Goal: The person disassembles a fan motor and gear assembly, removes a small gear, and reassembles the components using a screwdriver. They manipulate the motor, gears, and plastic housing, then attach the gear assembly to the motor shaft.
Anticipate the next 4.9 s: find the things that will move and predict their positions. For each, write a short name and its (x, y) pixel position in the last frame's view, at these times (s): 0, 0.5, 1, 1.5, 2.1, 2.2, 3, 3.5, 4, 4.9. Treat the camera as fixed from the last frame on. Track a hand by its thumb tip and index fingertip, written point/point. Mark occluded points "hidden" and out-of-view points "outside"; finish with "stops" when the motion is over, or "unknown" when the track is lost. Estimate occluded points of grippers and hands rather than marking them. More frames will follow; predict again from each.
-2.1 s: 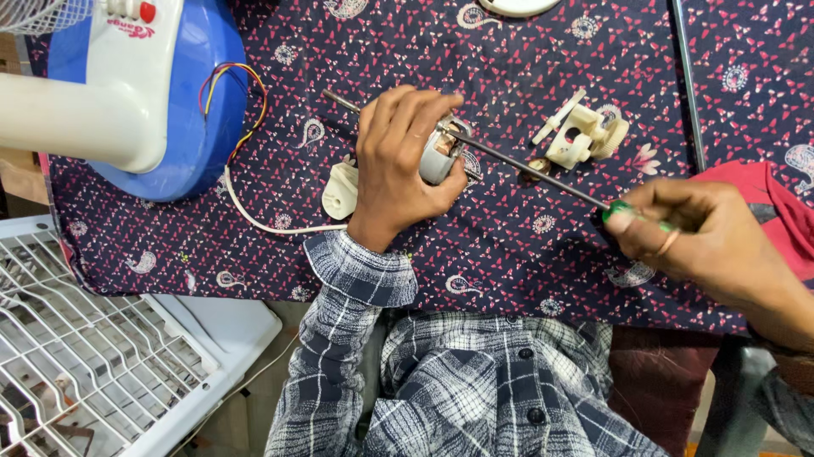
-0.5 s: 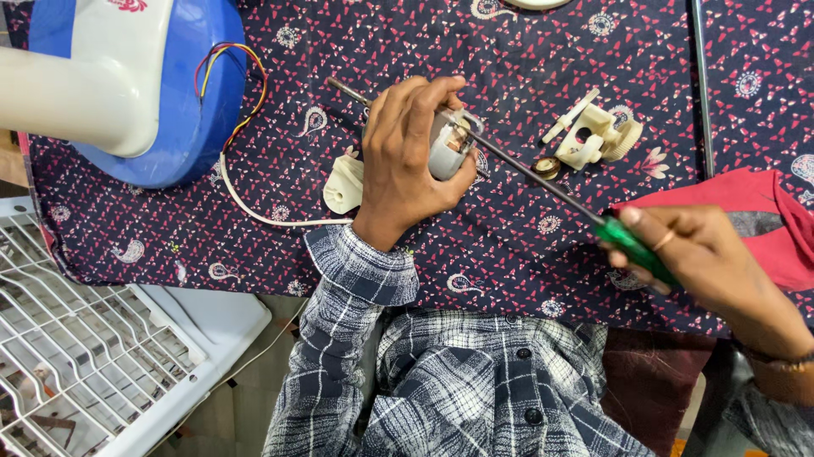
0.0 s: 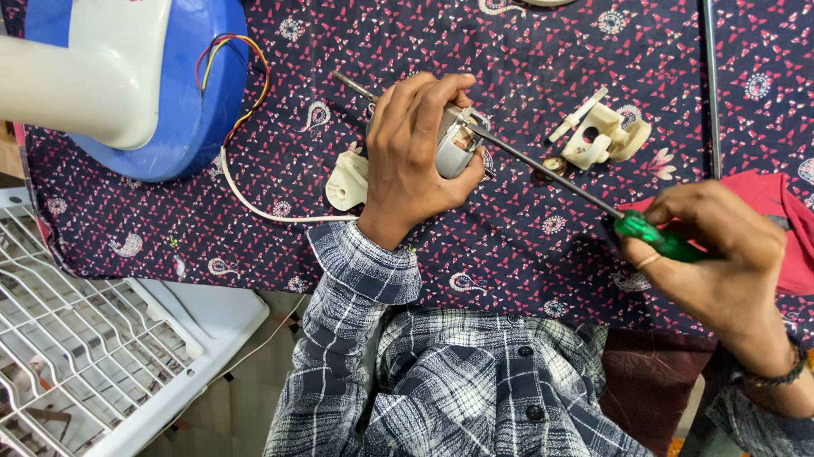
left hand: (475, 145)/(469, 77) (475, 147)/(468, 81) (475, 148)/(470, 86) stops
right hand: (631, 233)/(651, 215) (622, 249)/(653, 213) (631, 244)/(651, 218) (636, 241)/(651, 216) (626, 253)/(646, 218) (631, 235)/(657, 222) (626, 229)/(644, 217) (632, 246)/(654, 226) (626, 229)/(643, 219) (643, 236)/(641, 227)

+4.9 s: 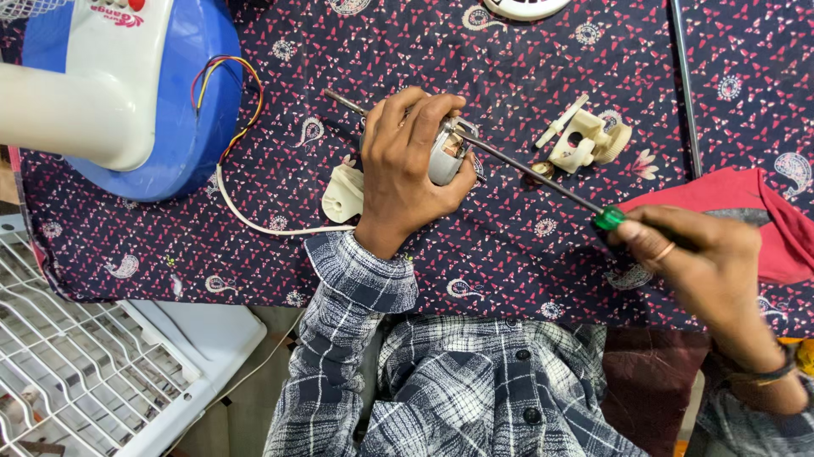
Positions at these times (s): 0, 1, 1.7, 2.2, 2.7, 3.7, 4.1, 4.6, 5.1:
green-handled screwdriver: (590, 206) (576, 222) (579, 219) (573, 218) (583, 211) (581, 211) (572, 217) (573, 215) (564, 225)
left hand: (465, 152)/(457, 98) (465, 157)/(457, 105) (467, 157)/(450, 96) (465, 152)/(447, 92) (465, 155)/(445, 93) (459, 156)/(423, 93) stops
right hand: (631, 234)/(629, 225) (598, 246)/(597, 236) (600, 242)/(594, 226) (603, 215)/(584, 249) (598, 236)/(619, 219) (595, 240)/(606, 215) (590, 240)/(601, 216) (584, 249)/(595, 216) (597, 238)/(569, 252)

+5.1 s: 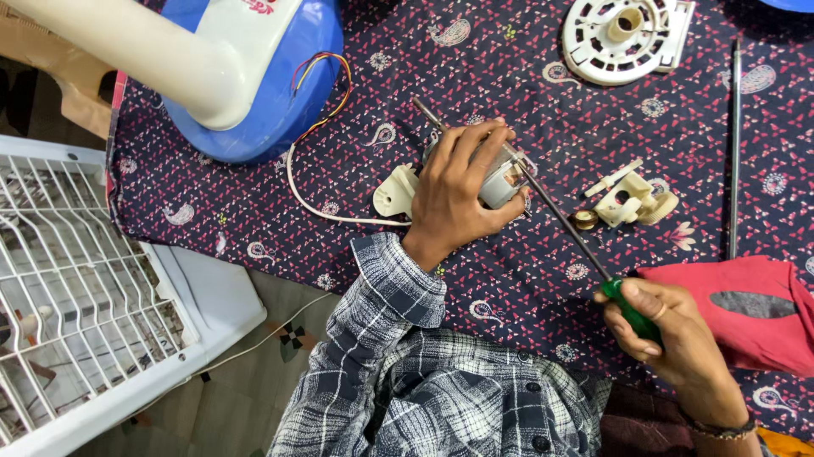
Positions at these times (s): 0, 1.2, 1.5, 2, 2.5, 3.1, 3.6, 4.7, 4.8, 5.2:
green-handled screwdriver: (602, 272) (595, 271) (590, 281) (582, 270) (584, 281) (592, 281) (591, 282) (576, 280) (575, 280) (715, 252)
left hand: (518, 190)/(506, 128) (520, 197)/(513, 134) (523, 194)/(511, 134) (521, 193)/(514, 134) (519, 194)/(507, 133) (520, 195)/(513, 136) (521, 195)/(515, 136) (519, 198)/(513, 135) (520, 196)/(513, 133) (527, 195)/(523, 139)
right hand: (634, 291)/(602, 299) (589, 294)/(606, 269) (608, 299)/(582, 301) (578, 293)/(593, 276) (606, 294)/(579, 306) (592, 299)/(601, 276) (595, 299)/(593, 285) (602, 287)/(575, 302) (598, 285)/(573, 302) (706, 271)/(729, 249)

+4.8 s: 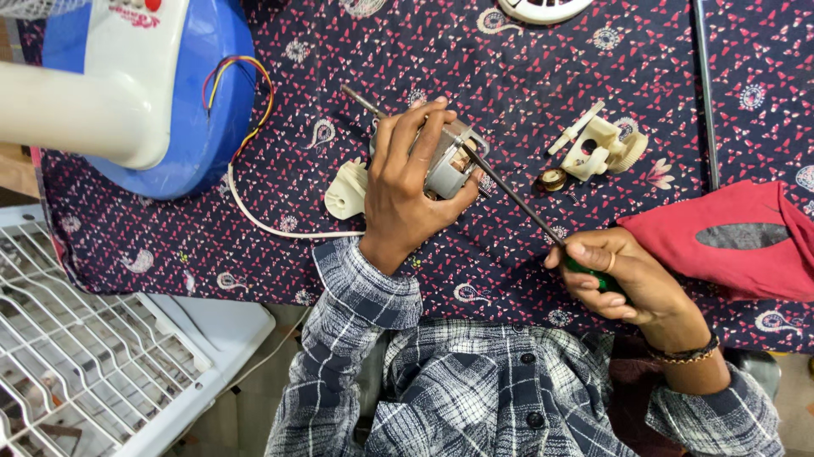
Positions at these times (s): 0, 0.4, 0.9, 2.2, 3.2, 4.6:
green-handled screwdriver: (556, 239) (699, 182) (690, 128) (647, 116) stops
fan motor: (435, 156) (445, 151) (447, 153) (435, 157) (465, 151) (465, 151)
small round gear: (552, 180) (552, 180) (552, 180) (552, 184) (588, 231) (568, 273)
white plastic spindle: (575, 128) (575, 128) (575, 128) (575, 128) (581, 122) (560, 268)
left hand: (472, 169)/(446, 104) (479, 167)/(458, 108) (483, 175)/(463, 104) (414, 239)/(379, 200) (582, 149)/(572, 120) (547, 279)/(554, 262)
right hand: (576, 243)/(554, 265) (687, 208)/(709, 180) (693, 171)/(715, 151) (541, 205)/(569, 186) (585, 246)/(606, 230) (574, 285)/(579, 262)

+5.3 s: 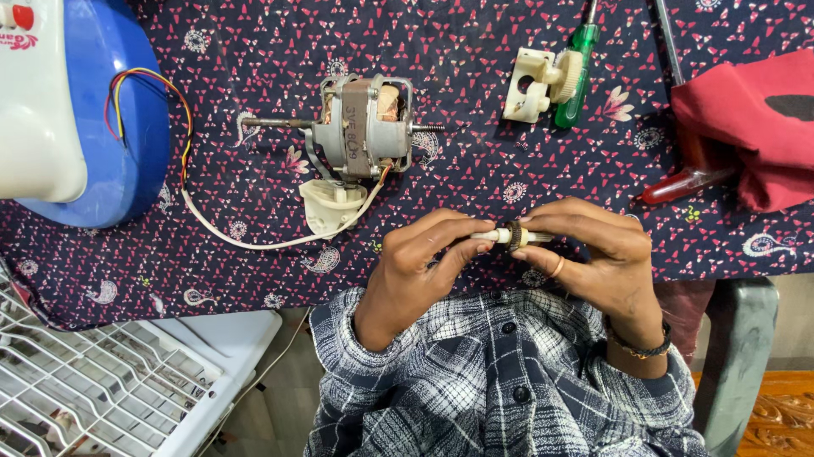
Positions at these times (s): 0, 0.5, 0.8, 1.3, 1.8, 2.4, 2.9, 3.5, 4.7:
cream plastic gearbox housing: (541, 84) (541, 84) (541, 84) (540, 87) (559, 128) (555, 129) (563, 136) (536, 142) (554, 139)
small round gear: (515, 236) (518, 237) (499, 227) (479, 215) (501, 185) (506, 167) (499, 167) (509, 164) hidden
white plastic spindle: (505, 236) (510, 237) (499, 227) (477, 217) (500, 185) (505, 167) (498, 168) (502, 173) hidden
left hand: (484, 245)/(487, 221) (489, 253)/(488, 230) (468, 232)/(473, 215) (449, 229)/(452, 210) (473, 204)/(476, 186) (480, 188)/(480, 170) (473, 184)/(475, 166) (499, 188)/(493, 175) (537, 156)/(585, 114)
right hand: (523, 252)/(528, 222) (527, 254)/(533, 219) (540, 249)/(542, 208) (542, 137)/(562, 58) (594, 142)/(581, 90) (583, 141)/(573, 82) (581, 143)/(579, 90) (567, 156)/(552, 109) (608, 149)/(601, 92)

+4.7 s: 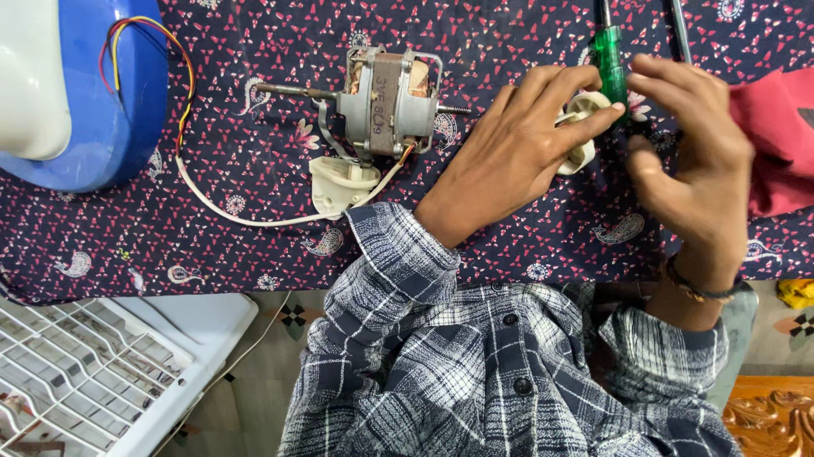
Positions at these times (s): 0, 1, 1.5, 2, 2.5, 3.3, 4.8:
cream plastic gearbox housing: (579, 132) (563, 131) (577, 133) (584, 145) (584, 147) (590, 142) (466, 205)
white plastic spindle: hidden (678, 148) (635, 148) (598, 129) (592, 128) (581, 142) (457, 211)
left hand: (561, 148)/(616, 107) (558, 174)/(561, 78) (570, 174)/(581, 81) (575, 180)/(598, 99) (573, 187)/(594, 98) (546, 154)/(565, 125) (436, 220)/(456, 183)
right hand: (634, 145)/(634, 85) (730, 143)/(737, 136) (634, 158)/(659, 109) (611, 165)/(615, 134) (590, 159)/(602, 141) (609, 152)/(630, 131) (499, 192)/(514, 134)

